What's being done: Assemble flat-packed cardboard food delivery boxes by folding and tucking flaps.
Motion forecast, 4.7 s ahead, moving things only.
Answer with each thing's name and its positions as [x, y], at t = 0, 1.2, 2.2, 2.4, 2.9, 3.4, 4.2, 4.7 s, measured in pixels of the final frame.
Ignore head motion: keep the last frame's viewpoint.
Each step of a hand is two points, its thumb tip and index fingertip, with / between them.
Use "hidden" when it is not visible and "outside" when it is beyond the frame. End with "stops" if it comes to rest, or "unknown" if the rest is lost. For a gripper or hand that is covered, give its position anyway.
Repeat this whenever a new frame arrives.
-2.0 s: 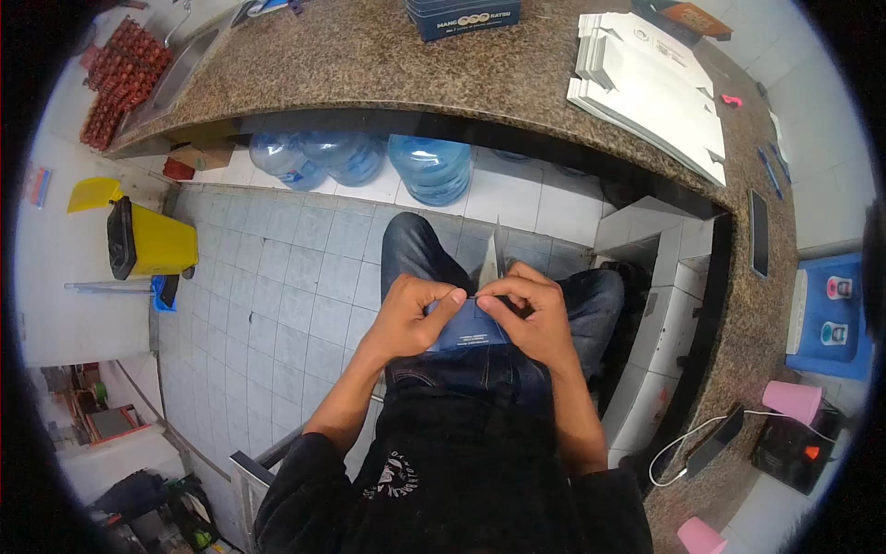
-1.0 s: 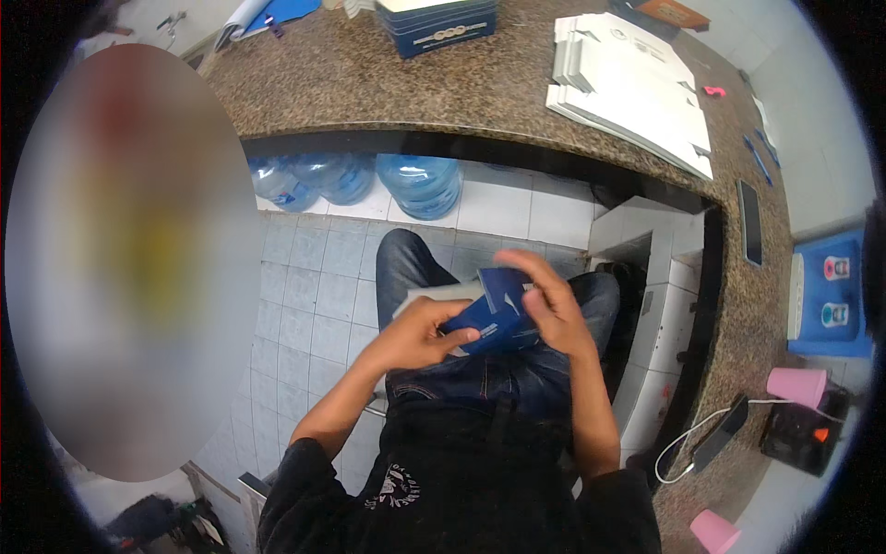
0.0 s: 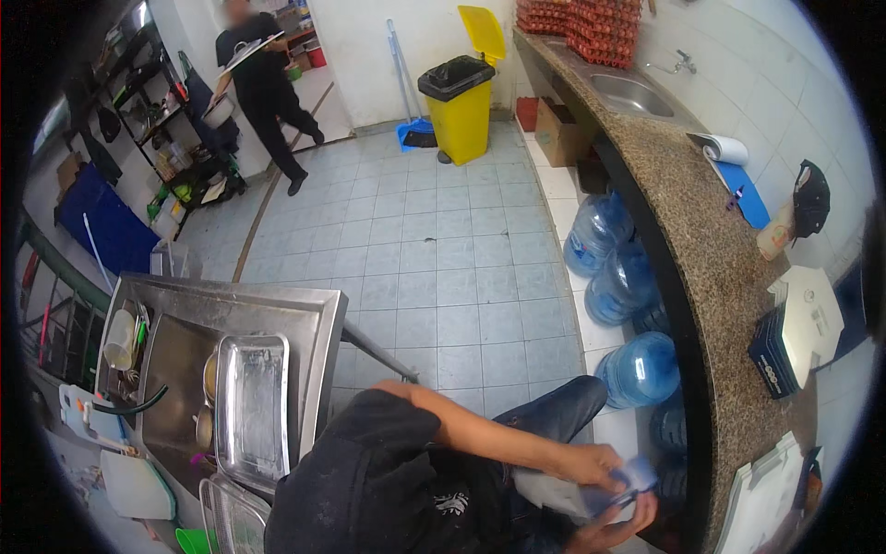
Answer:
blue and orange cardboard food box: [598, 490] [651, 477] [760, 524] hidden hidden hidden hidden hidden
blue and orange cardboard food box: [764, 501] [764, 501] [760, 513] [759, 516] [761, 516] [671, 440] [595, 317] [590, 338]
left hand: [615, 503]/[608, 504] [615, 472]/[600, 487] [611, 473]/[643, 453] [588, 498]/[620, 482] [580, 493]/[609, 486] [625, 422]/[626, 430] [608, 374]/[602, 350] [627, 362]/[620, 358]
right hand: [625, 504]/[637, 491] [612, 487]/[623, 496] outside [712, 543]/[733, 536] [736, 543]/[742, 539] [601, 506]/[604, 504] [582, 406]/[606, 380] [632, 425]/[633, 409]

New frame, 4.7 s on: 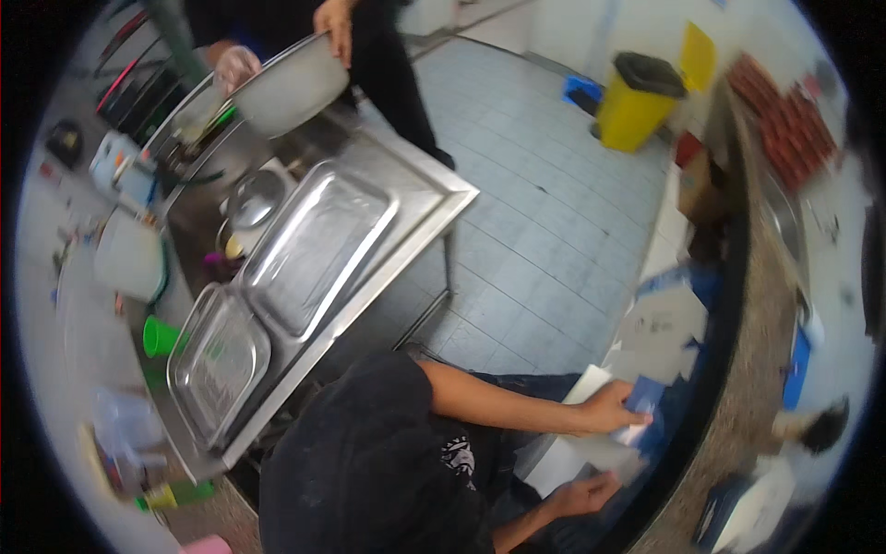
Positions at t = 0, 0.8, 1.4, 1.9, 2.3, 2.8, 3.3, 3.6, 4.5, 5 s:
blue and orange cardboard food box: [637, 381] [644, 533] outside outside outside outside outside outside outside outside
left hand: [649, 422]/[645, 414] [605, 484]/[590, 495] [557, 499]/[559, 502] [563, 516]/[581, 516] [577, 492]/[573, 491] [502, 480]/[500, 478] [531, 499]/[521, 496] [571, 514]/[568, 511] [601, 485]/[581, 481] [585, 502]/[561, 502]
right hand: [610, 472]/[619, 459] [566, 496]/[588, 502] [547, 521]/[560, 522] [533, 512]/[557, 527] [527, 549]/[527, 552] [522, 525]/[535, 518] [537, 525]/[553, 520] [523, 511]/[534, 529] [566, 507]/[586, 518] [566, 520]/[562, 532]

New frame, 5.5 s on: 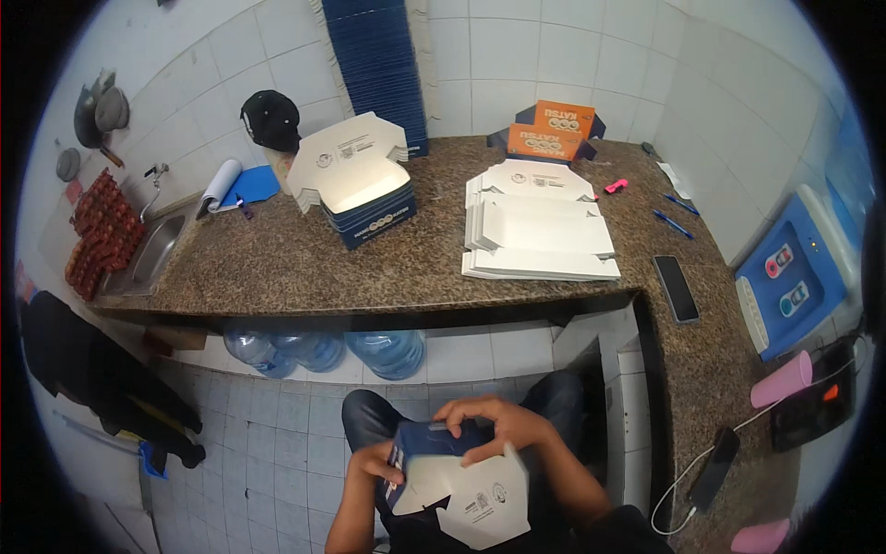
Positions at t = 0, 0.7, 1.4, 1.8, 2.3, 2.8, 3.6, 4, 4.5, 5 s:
blue and orange cardboard food box: [454, 478] [419, 433] [642, 165] stops
blue and orange cardboard food box: [540, 222] [540, 222] [536, 216] [541, 201] [411, 367] [409, 392] [369, 429] [380, 411] [436, 404] [433, 440]
left hand: [393, 485]/[425, 448] [363, 461]/[394, 433] [432, 446]/[440, 412] [439, 444]/[449, 411] [382, 407]/[384, 396] [426, 429]/[405, 405] [407, 411]/[407, 408] [386, 403]/[404, 409] [423, 424]/[431, 422] [418, 430]/[415, 408]
right hand: [462, 462]/[463, 439] [473, 409]/[472, 386] [565, 276]/[558, 245] [582, 226]/[578, 216] [472, 426]/[462, 406] [429, 462]/[409, 425] [436, 436]/[436, 410] [432, 441]/[427, 416] [459, 404]/[453, 382] [445, 438]/[434, 413]

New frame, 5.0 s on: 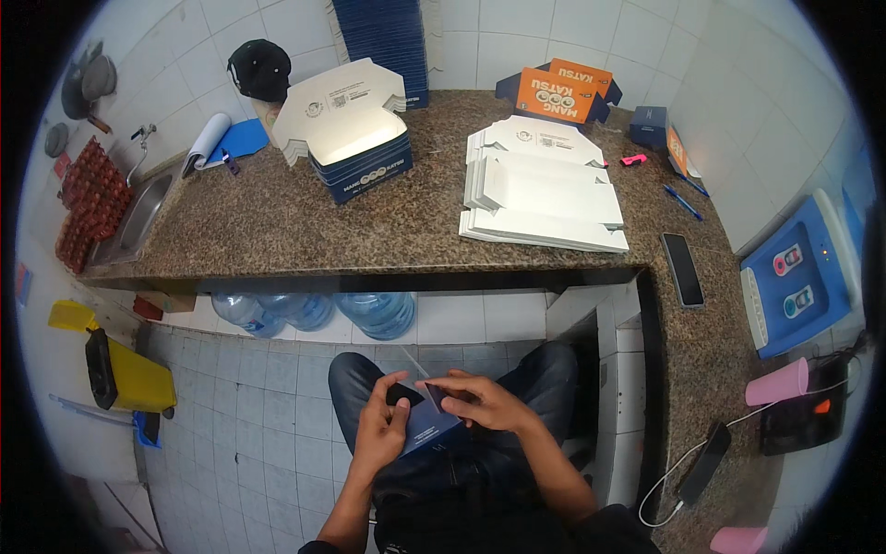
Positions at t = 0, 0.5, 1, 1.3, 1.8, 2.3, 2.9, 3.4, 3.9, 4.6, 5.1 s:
blue and orange cardboard food box: [424, 413] [428, 419] [424, 424] [428, 375] [439, 444] [452, 425] [382, 376] [420, 366] [443, 412] [631, 103] [631, 103]
blue and orange cardboard food box: [544, 184] [544, 184] [544, 184] [544, 184] [544, 184] [544, 184] [544, 184] [544, 184] [544, 184] [545, 179] [545, 152]
left hand: [409, 401]/[407, 376] [415, 403]/[410, 374] [400, 392]/[397, 367] [365, 414]/[378, 395] [459, 443]/[466, 442] [460, 418]/[472, 417] [413, 386]/[422, 392] [414, 388]/[432, 402] [385, 431]/[396, 403] [420, 417]/[434, 371] [426, 416]/[440, 377]
right hand: [437, 412]/[426, 383] [429, 414]/[426, 403] [426, 439]/[427, 402] [487, 377]/[491, 355] [468, 433]/[452, 418] [462, 402]/[451, 395] [431, 406]/[434, 381] [432, 390]/[445, 378] [489, 368]/[463, 355] [568, 249]/[565, 219] [588, 183]/[590, 182]

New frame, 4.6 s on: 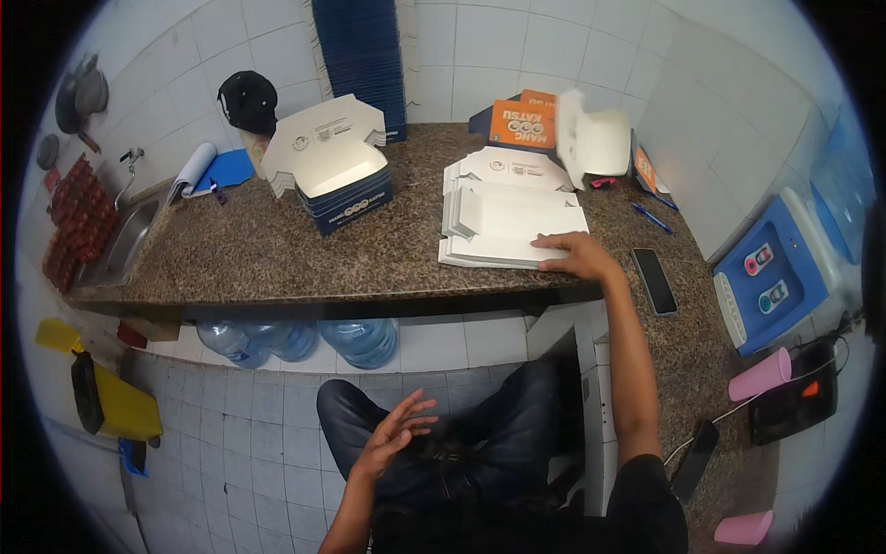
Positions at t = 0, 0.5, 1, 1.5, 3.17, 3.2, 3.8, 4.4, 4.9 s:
blue and orange cardboard food box: [515, 205] [514, 180] [541, 136] [414, 355] [353, 393] [356, 398] [340, 387] [413, 422] [419, 420]
left hand: [409, 433]/[420, 391] [415, 433]/[425, 396] [397, 413]/[407, 381] [370, 393]/[369, 386] [398, 390]/[412, 392] [396, 390]/[410, 392] [395, 392]/[404, 392] [401, 418]/[391, 389] [398, 413]/[391, 387]
right hand: [541, 270]/[536, 241] [556, 206]/[557, 205] [573, 214]/[568, 208] [465, 382]/[472, 360] [418, 408]/[419, 387] [418, 406]/[420, 384] [417, 402]/[416, 391] [426, 413]/[422, 402] [442, 423]/[445, 383]

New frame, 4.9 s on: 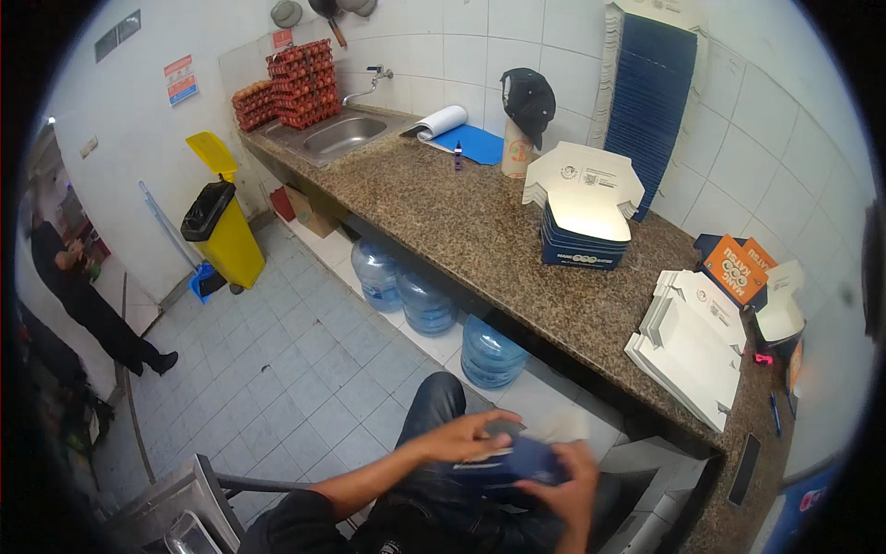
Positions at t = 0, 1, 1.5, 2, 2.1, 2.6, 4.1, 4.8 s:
blue and orange cardboard food box: [515, 461] [510, 479] [492, 501] [491, 413] [492, 439] [547, 471] [773, 396] [773, 396]
blue and orange cardboard food box: [689, 346] [689, 346] [689, 346] [689, 346] [689, 346] [689, 346] [741, 299] [687, 340]
left hand: [499, 443]/[507, 419] [505, 477]/[501, 491] [511, 484]/[508, 490] [514, 434]/[505, 450] [507, 421]/[500, 442] [480, 425]/[495, 427] [503, 466]/[523, 441] [506, 456]/[521, 443]
right hand: [529, 476]/[556, 447] [538, 472]/[540, 460] [525, 463]/[530, 452] [515, 456]/[531, 439] [506, 461]/[514, 447] [537, 469]/[558, 454] [738, 351]/[742, 346] [686, 383]/[683, 391]

